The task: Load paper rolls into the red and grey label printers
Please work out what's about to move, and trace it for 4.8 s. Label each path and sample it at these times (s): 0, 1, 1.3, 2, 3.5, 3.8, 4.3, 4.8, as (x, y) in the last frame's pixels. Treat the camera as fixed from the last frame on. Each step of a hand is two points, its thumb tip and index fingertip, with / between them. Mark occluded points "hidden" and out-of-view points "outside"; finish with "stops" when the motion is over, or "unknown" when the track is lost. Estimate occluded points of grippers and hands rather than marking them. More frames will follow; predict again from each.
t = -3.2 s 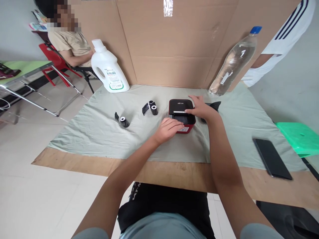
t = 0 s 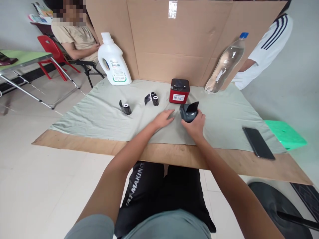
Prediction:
grey label printer: (188, 112) (183, 122) (183, 122) (184, 121) (184, 121) (184, 119) (186, 115) (185, 114)
left hand: (174, 118)/(175, 111) (174, 118)/(174, 120) (176, 119)/(174, 121) (175, 118)/(174, 119) (178, 116)/(181, 109) (179, 115)/(183, 108) (181, 120)/(181, 125) (178, 111)/(178, 117)
right hand: (183, 120)/(197, 109) (174, 127)/(190, 118) (174, 127)/(191, 118) (174, 127)/(191, 118) (195, 106)/(188, 105) (189, 99)/(189, 104) (188, 113)/(185, 115) (188, 112)/(188, 112)

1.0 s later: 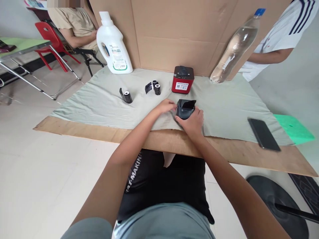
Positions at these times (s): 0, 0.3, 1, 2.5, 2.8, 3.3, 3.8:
grey label printer: (185, 110) (186, 109) (186, 109) (187, 109) (187, 108) (189, 103) (188, 102)
left hand: (176, 107)/(177, 110) (178, 108)/(177, 110) (177, 107)/(176, 108) (180, 104)/(184, 98) (182, 104)/(186, 96) (184, 108)/(184, 113) (181, 97)/(181, 105)
right hand: (176, 116)/(193, 107) (176, 117)/(194, 107) (176, 116)/(194, 107) (199, 94)/(192, 94) (193, 87)/(192, 93) (191, 102)/(188, 104) (192, 101)/(191, 101)

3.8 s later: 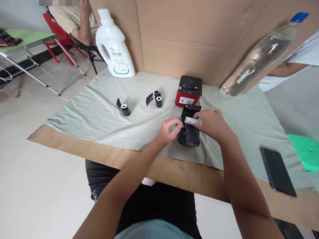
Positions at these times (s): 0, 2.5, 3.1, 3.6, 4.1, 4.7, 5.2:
grey label printer: (189, 131) (182, 129) (182, 129) (182, 129) (186, 131) (188, 131) (189, 130)
thin black and white paper roll: (191, 121) (136, 105) (140, 107) stops
black paper roll: (159, 102) (159, 102) (160, 101) (186, 115) (188, 124) stops
right hand: (195, 123)/(194, 122) (129, 99)/(132, 100) (158, 103)/(158, 98) (187, 122)/(191, 120) (192, 126)/(190, 124) (193, 126)/(192, 129) (206, 116)/(200, 111)

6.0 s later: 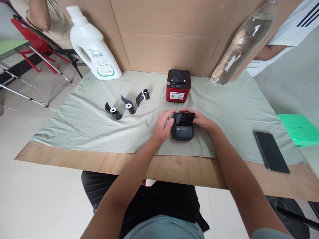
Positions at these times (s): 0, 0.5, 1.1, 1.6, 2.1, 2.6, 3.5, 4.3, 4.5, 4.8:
red label printer: (178, 86) (178, 86) (178, 86) (178, 86) (179, 86) (184, 95) (181, 117) stops
grey label printer: (182, 127) (182, 129) (192, 117) (207, 93) (212, 95) stops
left hand: (177, 121)/(179, 113) (175, 125)/(174, 114) (174, 139)/(175, 127) (175, 140)/(176, 128) (165, 95)/(161, 86) (175, 106)/(176, 89) (164, 134)/(165, 117) (166, 134)/(169, 120) (167, 134)/(170, 120) (167, 132)/(169, 119)
right hand: (184, 120)/(178, 112) (189, 118)/(190, 108) (186, 127)/(204, 110) (200, 100)/(223, 88) (177, 95)/(190, 79) (178, 104)/(192, 90) (176, 133)/(194, 113) (178, 133)/(187, 116) (180, 134)/(187, 116) (182, 133)/(188, 116)

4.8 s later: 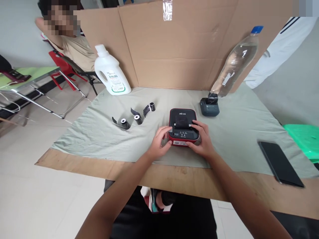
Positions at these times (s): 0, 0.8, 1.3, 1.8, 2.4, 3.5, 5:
black paper roll: hidden hidden hidden (181, 117) (181, 117) (179, 123) (150, 129)
left hand: (171, 140)/(172, 128) (166, 138)/(172, 127) (168, 140)/(173, 129) (167, 139)/(170, 127) (166, 139)/(168, 127) (165, 139)/(169, 127) (154, 127)/(152, 122)
right hand: (185, 141)/(190, 126) (192, 138)/(191, 124) (195, 131)/(190, 123) (196, 90)/(193, 103) (186, 105)/(189, 117) (188, 124)/(185, 124) (158, 127)/(156, 126)

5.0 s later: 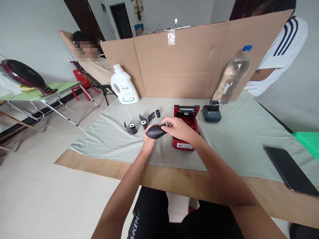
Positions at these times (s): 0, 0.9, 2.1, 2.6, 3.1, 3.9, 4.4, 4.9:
black paper roll: (156, 131) (166, 129) (157, 123) (158, 122) (158, 122) (158, 122) (158, 122) hidden
thin black and white paper roll: (145, 124) (145, 124) (145, 124) (143, 123) (177, 113) (182, 124) hidden hidden
left hand: (160, 130)/(158, 126) (165, 130)/(163, 125) (169, 138)/(167, 139) (169, 137)/(169, 136) (169, 136)/(168, 138) (222, 238)/(215, 234) (209, 156)/(204, 157) (182, 130)/(178, 135)
right hand: (163, 129)/(161, 128) (167, 126)/(165, 126) (153, 121)/(153, 116) (146, 126)/(142, 122) (178, 110)/(177, 105) (186, 127)/(181, 126) (186, 120)/(190, 124) (191, 124)/(190, 123)

